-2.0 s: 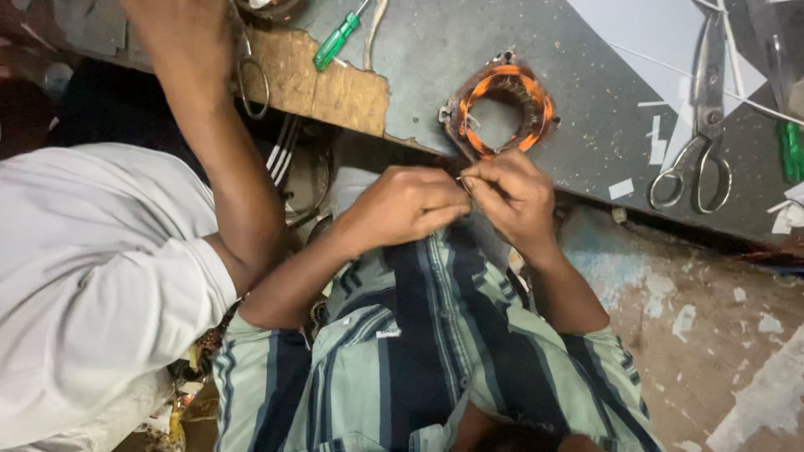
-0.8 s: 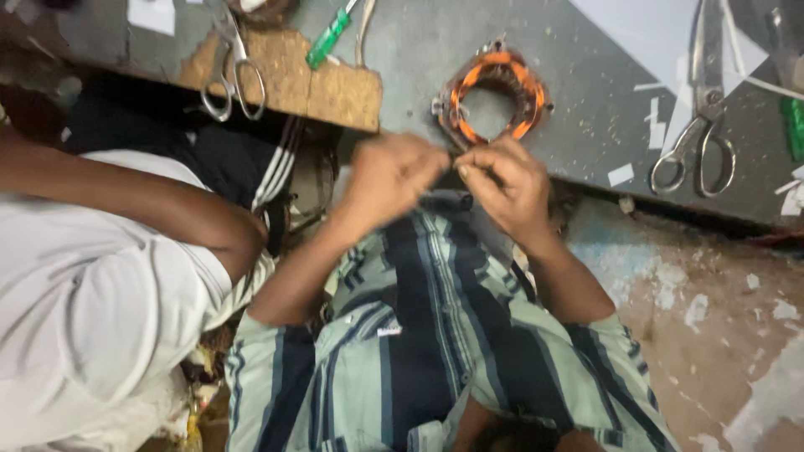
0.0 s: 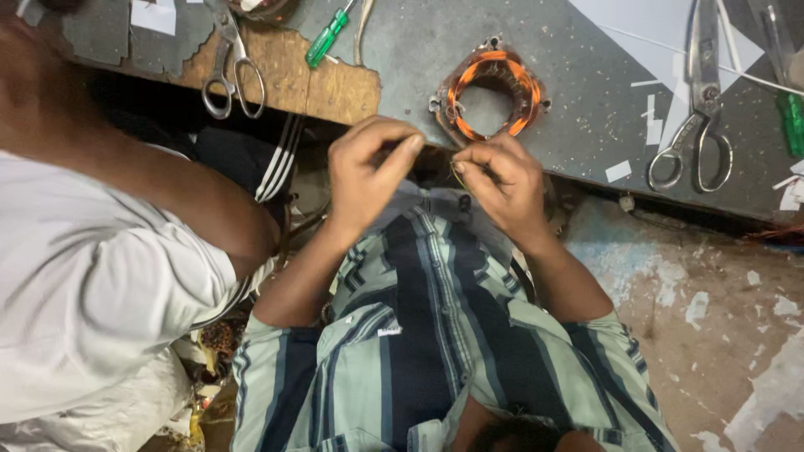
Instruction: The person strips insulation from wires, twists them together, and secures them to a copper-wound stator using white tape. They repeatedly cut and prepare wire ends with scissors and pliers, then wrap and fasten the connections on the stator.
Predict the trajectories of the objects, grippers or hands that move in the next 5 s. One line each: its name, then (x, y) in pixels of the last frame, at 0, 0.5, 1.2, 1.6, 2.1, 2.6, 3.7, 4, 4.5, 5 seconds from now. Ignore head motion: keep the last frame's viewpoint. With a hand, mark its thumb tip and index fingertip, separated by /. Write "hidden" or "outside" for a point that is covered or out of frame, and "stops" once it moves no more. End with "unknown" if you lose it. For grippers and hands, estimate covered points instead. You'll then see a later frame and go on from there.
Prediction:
large steel scissors: (703, 105) (710, 118) (484, 217) (475, 217) (646, 99) stops
sleeved lead wires: (454, 168) (477, 176) (472, 166) (471, 169) (476, 170) (470, 170) (471, 180) (465, 192) (468, 186) (465, 211)
left hand: (420, 140)/(421, 131) (450, 156)/(448, 145) (441, 162)/(439, 151) (433, 153)/(437, 145) (454, 160)/(463, 150) (461, 169)/(465, 160) (450, 178)/(460, 173) (454, 152)/(465, 159) (472, 197)/(478, 191) (474, 236)/(474, 195)
right hand: (464, 169)/(463, 158) (668, 167)/(687, 148) (482, 269)/(495, 252) (477, 248)/(492, 248) (499, 209)/(519, 170) (478, 179)/(475, 169) (472, 191)/(476, 172) (473, 225)/(478, 186) (481, 216)/(486, 205) (477, 230)/(476, 216)

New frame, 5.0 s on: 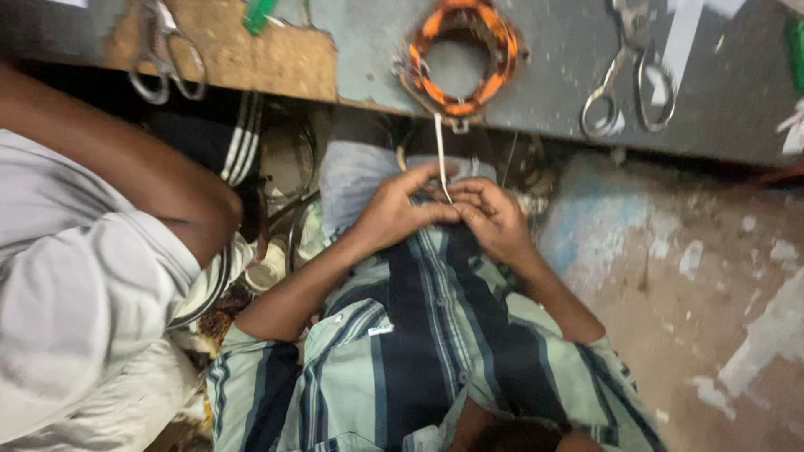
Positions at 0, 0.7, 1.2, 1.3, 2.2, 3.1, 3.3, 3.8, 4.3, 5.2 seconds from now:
large steel scissors: (633, 44) (633, 44) (633, 44) (633, 44) (634, 80) (539, 167) (644, 136) (546, 173) (545, 162) (732, 37)
sleeved lead wires: (446, 186) (467, 198) (482, 202) (478, 196) (498, 170) (469, 135) (492, 144) (457, 129) (457, 124) (500, 173)
left hand: (456, 213)/(454, 168) (435, 198)/(439, 199) (489, 185)/(498, 172) (478, 191)/(487, 161) (496, 181)/(506, 167) (488, 166)/(496, 159) (487, 158)/(496, 142) (475, 155)/(473, 128) (484, 148)/(484, 138) (487, 217)/(485, 204)
right hand: (460, 205)/(459, 189) (513, 158)/(497, 153) (475, 222)/(470, 205) (482, 216)/(478, 191) (615, 134)/(632, 117) (522, 201)/(565, 200) (561, 183)/(603, 164) (521, 223)/(572, 200) (520, 190)/(566, 197) (495, 216)/(489, 212)

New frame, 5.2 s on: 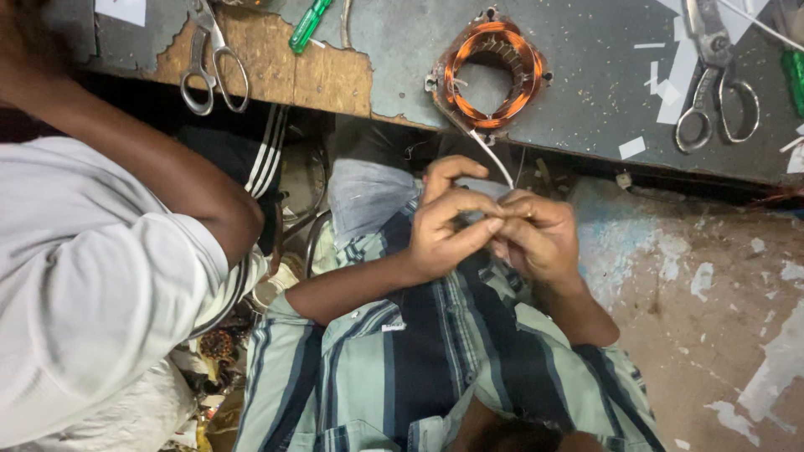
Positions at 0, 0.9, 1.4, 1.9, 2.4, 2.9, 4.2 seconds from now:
sleeved lead wires: (505, 182) (465, 198) (435, 150) (434, 151) (432, 155) stops
left hand: (493, 222)/(491, 210) (413, 180)/(399, 145) (423, 159)/(432, 148) (420, 161)/(434, 156) (430, 187)/(437, 167) (413, 158)/(415, 149) (405, 153)/(407, 145)
right hand: (500, 222)/(494, 219) (505, 165)/(503, 163) (444, 149)/(441, 140) (440, 151)/(438, 138) (440, 157)/(436, 144) stops

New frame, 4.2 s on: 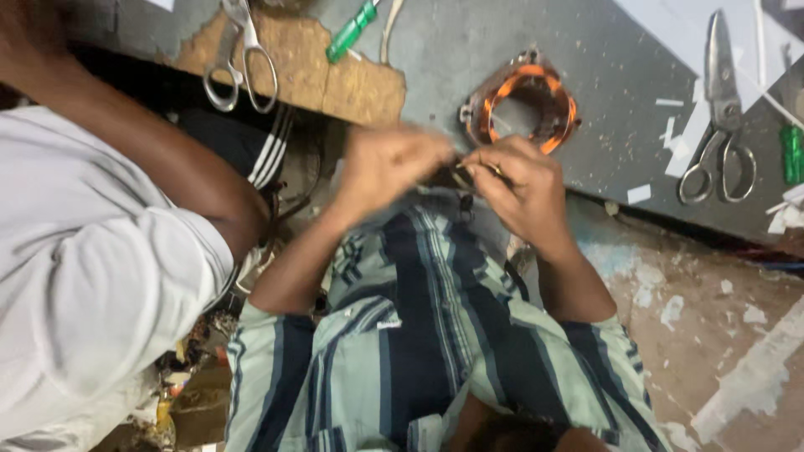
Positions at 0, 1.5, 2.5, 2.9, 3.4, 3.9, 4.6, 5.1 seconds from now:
large steel scissors: (724, 121) (724, 121) (724, 121) (724, 121) (724, 121) (724, 121) (711, 132) (467, 211)
sleeved lead wires: (462, 168) (463, 167) (467, 175) (461, 171) (466, 165) (480, 164) (468, 183) (475, 180)
left hand: (440, 161)/(442, 154) (449, 161)/(457, 150) (458, 190)/(455, 184) (444, 170)/(444, 162) (452, 176)/(454, 170) (458, 180)/(478, 151) (435, 158)/(437, 148) (435, 161)/(433, 151)
right hand: (474, 172)/(473, 161) (475, 167)/(474, 159) (472, 169)/(471, 158) (471, 166)/(471, 156) (474, 164)/(473, 155) (484, 165)/(482, 148) (690, 181)/(724, 170) (466, 264)/(476, 244)

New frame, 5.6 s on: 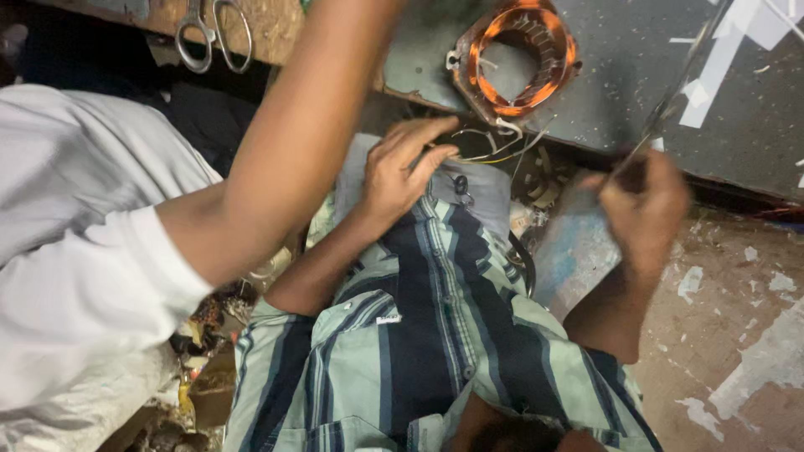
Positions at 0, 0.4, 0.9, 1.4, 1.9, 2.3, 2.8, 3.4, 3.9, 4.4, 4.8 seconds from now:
large steel scissors: (653, 126) (693, 88) stops
sleeved lead wires: (480, 153) (488, 154) (488, 178) (480, 164) (500, 165) (518, 170) (505, 161) (511, 158) (458, 120) (448, 115) (450, 119)
left hand: (450, 149)/(447, 121) (458, 138)/(468, 132) (478, 173)/(482, 140) (467, 146)/(471, 134) (485, 184)/(490, 164) (486, 212)/(506, 197) (465, 110)/(478, 90) (469, 158)/(483, 146) (440, 130)/(440, 116) (435, 123)/(444, 118) (433, 126)/(448, 125)
right hand: (597, 180)/(618, 163) (480, 200)/(505, 152) (498, 193)/(494, 185) (514, 190)/(516, 184) (549, 165)/(554, 164) (505, 206)/(503, 200) (539, 171)/(543, 164) (539, 159)/(542, 149) (478, 120)/(474, 105) (457, 116)/(456, 106) (459, 115)/(458, 105)

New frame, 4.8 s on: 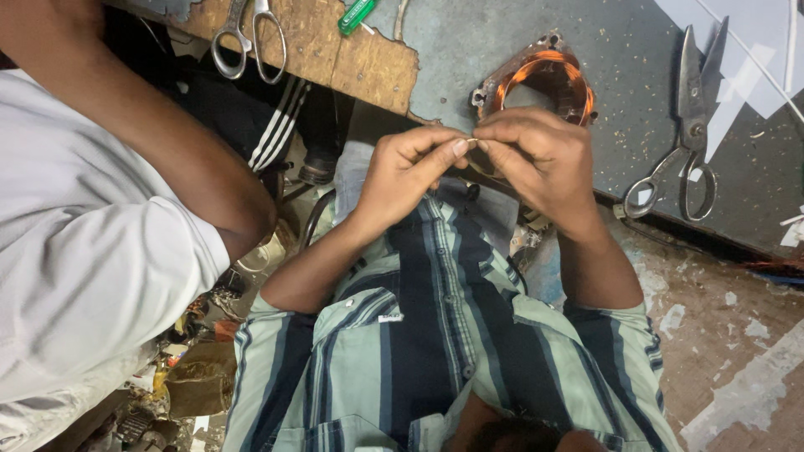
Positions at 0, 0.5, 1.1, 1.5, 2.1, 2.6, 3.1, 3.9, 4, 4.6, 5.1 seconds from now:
left hand: (456, 146)/(469, 146) (452, 159)/(455, 143) (451, 140)/(452, 131) (461, 152)/(464, 142) (467, 152)/(469, 139) (456, 142)/(461, 130) (465, 154)/(467, 143) (456, 152)/(458, 140) (458, 151)/(460, 143) (455, 123)/(454, 111) (462, 130)/(464, 117)

